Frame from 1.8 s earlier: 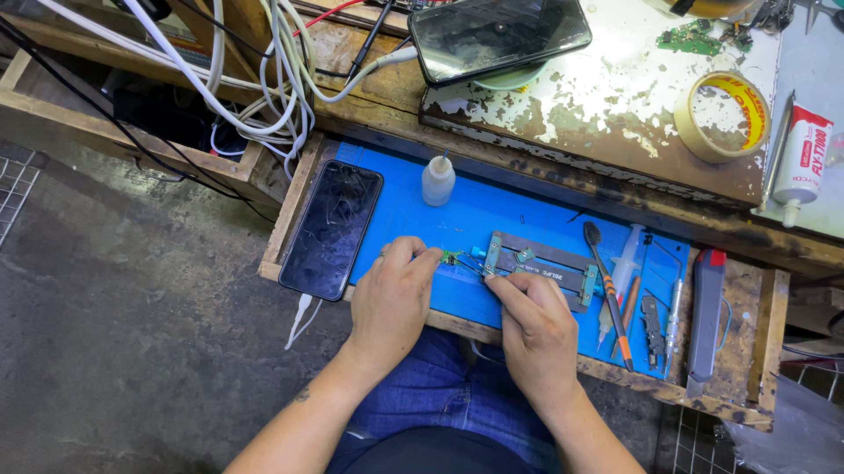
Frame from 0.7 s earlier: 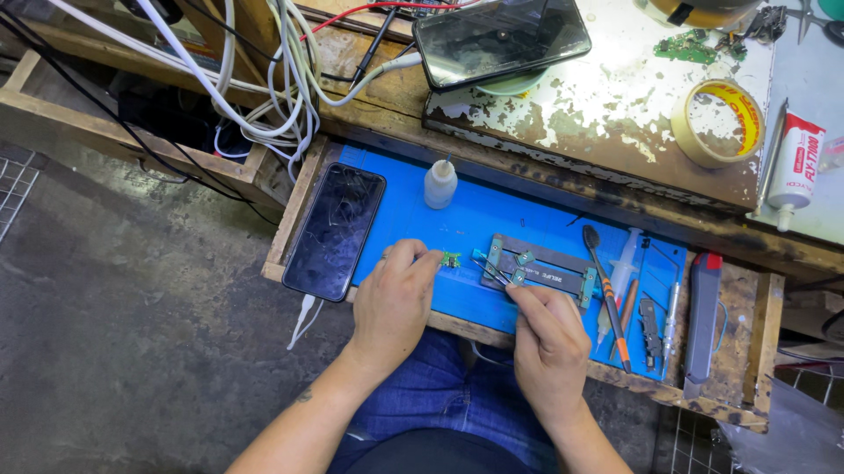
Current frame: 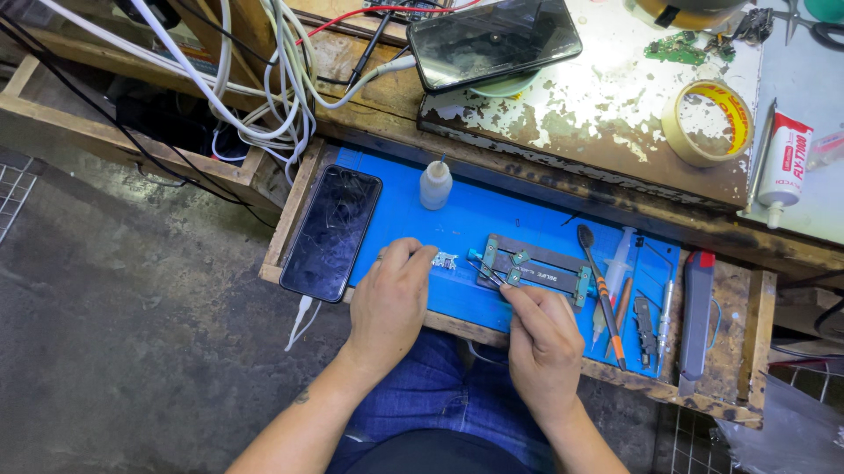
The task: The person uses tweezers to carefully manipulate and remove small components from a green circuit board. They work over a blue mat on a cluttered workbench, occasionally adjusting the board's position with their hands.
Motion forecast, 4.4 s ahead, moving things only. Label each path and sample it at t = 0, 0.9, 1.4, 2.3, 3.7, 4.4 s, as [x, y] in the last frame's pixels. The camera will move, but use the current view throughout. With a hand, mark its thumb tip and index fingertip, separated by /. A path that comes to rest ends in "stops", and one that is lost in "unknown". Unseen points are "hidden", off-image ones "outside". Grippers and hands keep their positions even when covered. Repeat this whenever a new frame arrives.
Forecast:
small green circuit board: [443, 261] [446, 262] [462, 257] stops
dark metal tweezers: [489, 275] [504, 286] [521, 296] [753, 416] [789, 104] [789, 104]
left hand: [425, 269]/[431, 250] [427, 269]/[430, 249] [469, 409]/[478, 386] [466, 382]/[461, 336] [442, 317]/[428, 290] [447, 292]/[444, 271]
right hand: [515, 306]/[506, 287] [524, 319]/[518, 298] [531, 321]/[531, 299] [703, 404]/[731, 391] [686, 275]/[698, 263] [733, 314]/[733, 305]

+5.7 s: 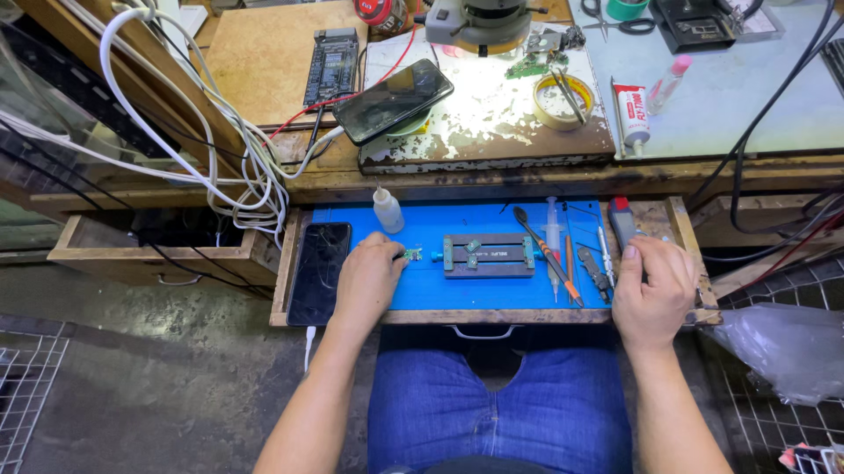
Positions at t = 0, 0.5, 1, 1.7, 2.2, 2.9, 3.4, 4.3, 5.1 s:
small green circuit board: [410, 254] [404, 257] [404, 257] [404, 257] [411, 265] [434, 254] [447, 257] [437, 281] [438, 283]
left hand: [406, 261]/[402, 252] [477, 419]/[474, 401] [478, 422]/[467, 398] [450, 396]/[449, 382] [410, 271]/[402, 260] [435, 261]/[430, 246] [439, 264]/[440, 251] [432, 286]/[429, 277] [430, 287]/[430, 279]
right hand: [631, 249]/[630, 248] [630, 253]/[631, 251] [633, 253]/[633, 247] [626, 254]/[628, 248] [629, 259]/[630, 255] [629, 260]/[630, 255] [625, 261]/[625, 255] [613, 259]/[612, 253] [612, 269]/[608, 259]

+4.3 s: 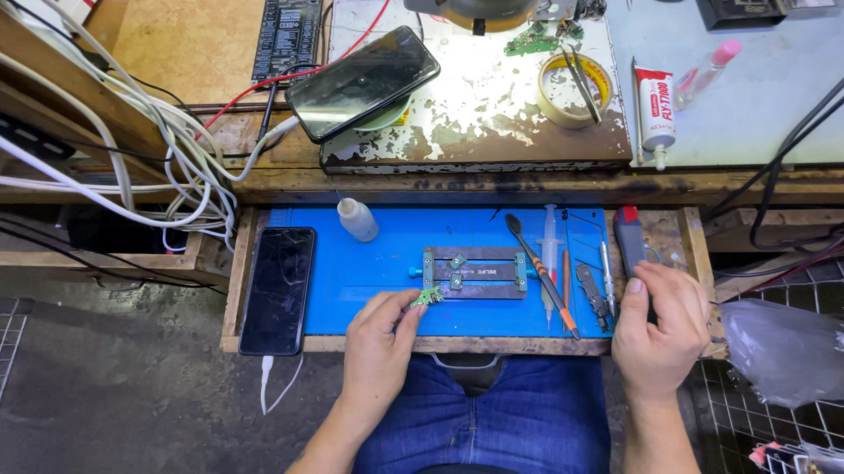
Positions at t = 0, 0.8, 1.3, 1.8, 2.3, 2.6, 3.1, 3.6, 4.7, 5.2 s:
right hand: [637, 281]/[636, 273] [633, 289]/[630, 278] [630, 291]/[626, 280] stops

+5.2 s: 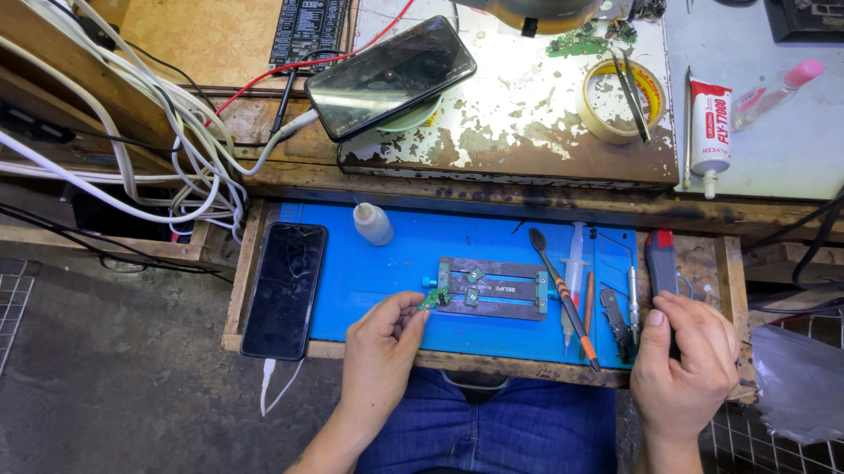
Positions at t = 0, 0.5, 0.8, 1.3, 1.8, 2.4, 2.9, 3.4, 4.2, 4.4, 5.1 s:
left hand: [424, 315]/[420, 298] [424, 315]/[422, 305] [426, 316]/[422, 306] [424, 311]/[422, 307] [419, 303]/[423, 302] [420, 319]/[424, 311] [418, 314]/[421, 303] [422, 299]/[423, 287] [440, 313]/[434, 291] [439, 313]/[432, 300] [439, 315]/[430, 282]

